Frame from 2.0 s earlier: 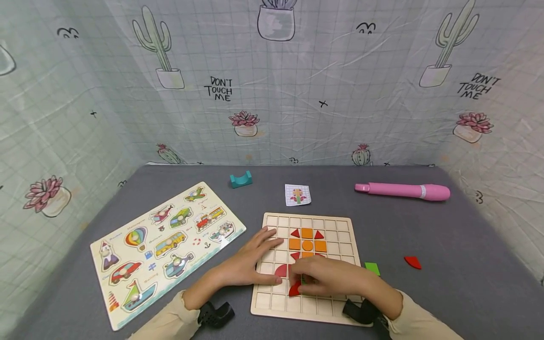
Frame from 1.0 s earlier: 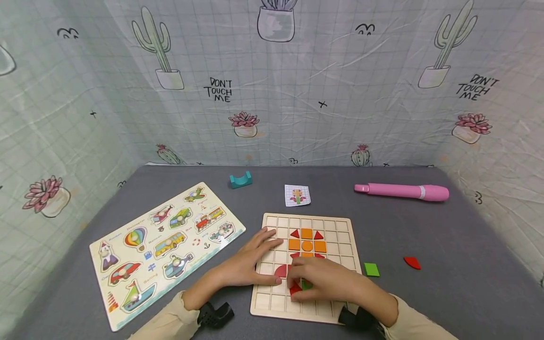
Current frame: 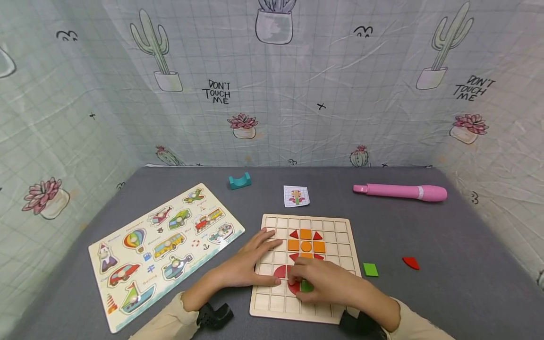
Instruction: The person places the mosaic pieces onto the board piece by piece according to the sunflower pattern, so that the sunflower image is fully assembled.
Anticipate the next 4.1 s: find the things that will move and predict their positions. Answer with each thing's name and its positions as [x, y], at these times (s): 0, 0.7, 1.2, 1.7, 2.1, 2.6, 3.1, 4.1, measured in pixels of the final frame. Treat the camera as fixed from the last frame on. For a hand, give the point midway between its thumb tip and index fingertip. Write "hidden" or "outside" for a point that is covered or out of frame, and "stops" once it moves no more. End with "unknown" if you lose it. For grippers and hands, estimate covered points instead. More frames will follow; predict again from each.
red quarter-circle mosaic piece: [411, 263] [411, 263] [411, 263] [411, 263] [411, 263] [409, 261] [401, 254] [386, 250]
right hand: [293, 295] [318, 278] [345, 269] [374, 258] [394, 255] [404, 260] [397, 256] [382, 255]

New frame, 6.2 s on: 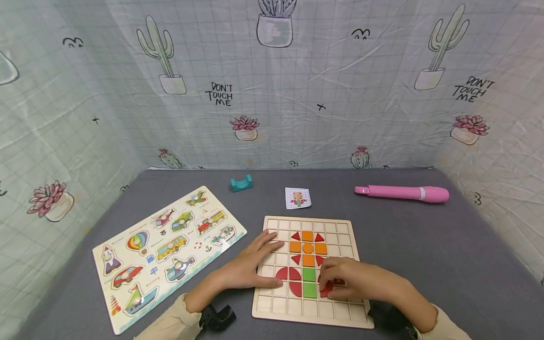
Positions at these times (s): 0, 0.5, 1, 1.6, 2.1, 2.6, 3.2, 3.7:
green square mosaic piece: [372, 270] [372, 270] [372, 270] [373, 271] [372, 269] [363, 272] [341, 283] hidden
right hand: [322, 299] [322, 298] [347, 285] [367, 279] [366, 275] [359, 278] [335, 291] unknown

